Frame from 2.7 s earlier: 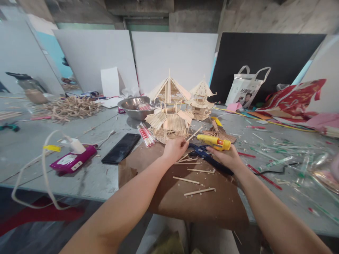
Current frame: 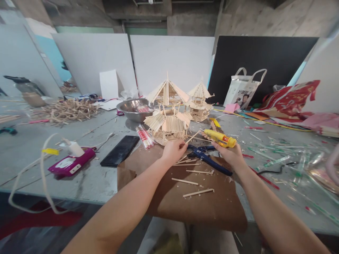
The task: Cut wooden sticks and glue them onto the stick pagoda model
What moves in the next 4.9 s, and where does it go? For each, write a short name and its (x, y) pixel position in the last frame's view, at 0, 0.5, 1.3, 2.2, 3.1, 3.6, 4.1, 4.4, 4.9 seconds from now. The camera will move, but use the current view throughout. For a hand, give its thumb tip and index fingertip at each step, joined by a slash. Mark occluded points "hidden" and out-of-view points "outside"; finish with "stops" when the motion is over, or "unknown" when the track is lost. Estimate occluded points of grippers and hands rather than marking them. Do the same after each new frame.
yellow hot glue gun: hidden (222, 139) (197, 97) (190, 97) (191, 96) (200, 98) (236, 134) (235, 137) (233, 137)
thin wooden stick: (192, 138) (192, 137) (186, 131) (185, 130) (186, 130) (184, 128) (172, 110) (171, 102) (169, 97)
left hand: (187, 145)/(186, 149) (187, 144)/(186, 148) (183, 140)/(183, 149) (182, 140)/(183, 148) (182, 140)/(184, 146) (182, 139)/(182, 147) (176, 113)/(177, 119) (174, 106)/(174, 110) (172, 103)/(173, 107)

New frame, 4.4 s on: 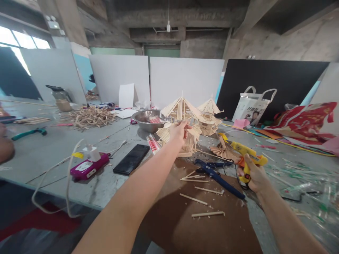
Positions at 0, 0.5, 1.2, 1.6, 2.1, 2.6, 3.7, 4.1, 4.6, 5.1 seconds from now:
thin wooden stick: (185, 116) (184, 111) (183, 111) (183, 110) (183, 110) (183, 110) (184, 110) (183, 110) hidden hidden
left hand: (187, 120)/(188, 124) (186, 117)/(186, 121) (186, 117)/(186, 120) (186, 118)/(186, 120) (186, 118)/(185, 121) (186, 118)/(186, 121) (186, 118)/(187, 121) (184, 119)/(186, 122) (186, 112)/(188, 108) (186, 109)/(186, 103)

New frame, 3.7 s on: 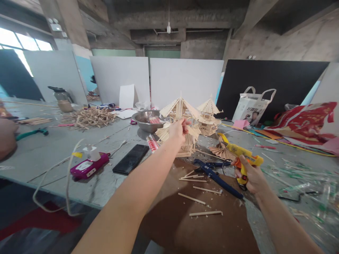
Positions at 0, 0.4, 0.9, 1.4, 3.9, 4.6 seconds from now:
left hand: (185, 119)/(186, 121) (183, 120)/(185, 122) (185, 112)/(186, 108) (185, 110)/(184, 104) (185, 101)/(181, 100) (186, 122)/(183, 103)

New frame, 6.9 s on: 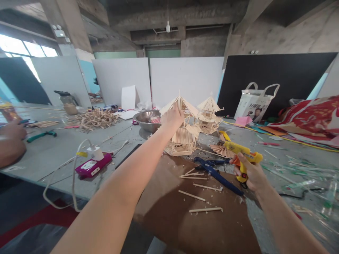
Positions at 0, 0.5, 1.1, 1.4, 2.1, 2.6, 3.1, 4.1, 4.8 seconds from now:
yellow hot glue gun: (244, 152) (244, 153) (243, 153) (243, 153) (243, 153) (243, 153) (243, 154) (236, 157) (229, 160)
thin wooden stick: (180, 105) (176, 112) (180, 111) (181, 111) (181, 111) (181, 111) (181, 111) (204, 144) (206, 146)
left hand: (182, 112)/(178, 107) (178, 119)/(176, 123) (184, 116)/(181, 120) (183, 117)/(181, 119) (183, 117)/(182, 119) (183, 117)/(182, 119) (184, 116)/(181, 119) (199, 153)/(197, 158) (200, 156)/(197, 159)
right hand: (240, 155)/(236, 159) (239, 154)/(236, 159) (239, 155)/(235, 158) (239, 155)/(235, 159) (239, 155)/(236, 159) (239, 154)/(236, 159) (239, 155)/(235, 160) (226, 161)/(227, 164) (221, 167)/(221, 163)

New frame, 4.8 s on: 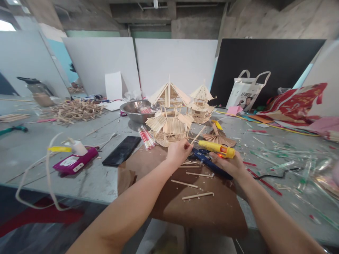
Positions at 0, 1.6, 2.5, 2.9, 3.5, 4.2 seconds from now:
yellow hot glue gun: (219, 149) (234, 141) stops
thin wooden stick: (197, 136) (198, 138) (171, 100) stops
left hand: (192, 146)/(188, 149) (193, 147)/(189, 151) (174, 108)/(172, 113) (174, 107)/(172, 112) (173, 107)/(172, 110) (173, 105)/(173, 109)
right hand: (211, 155)/(212, 152) (226, 142)/(228, 148) stops

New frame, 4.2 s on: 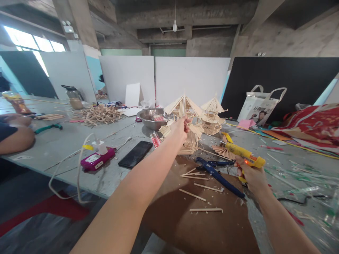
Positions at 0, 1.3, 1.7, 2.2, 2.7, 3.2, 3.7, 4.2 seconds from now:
yellow hot glue gun: (246, 156) (246, 156) (246, 156) (242, 156) (230, 150) (217, 143) stops

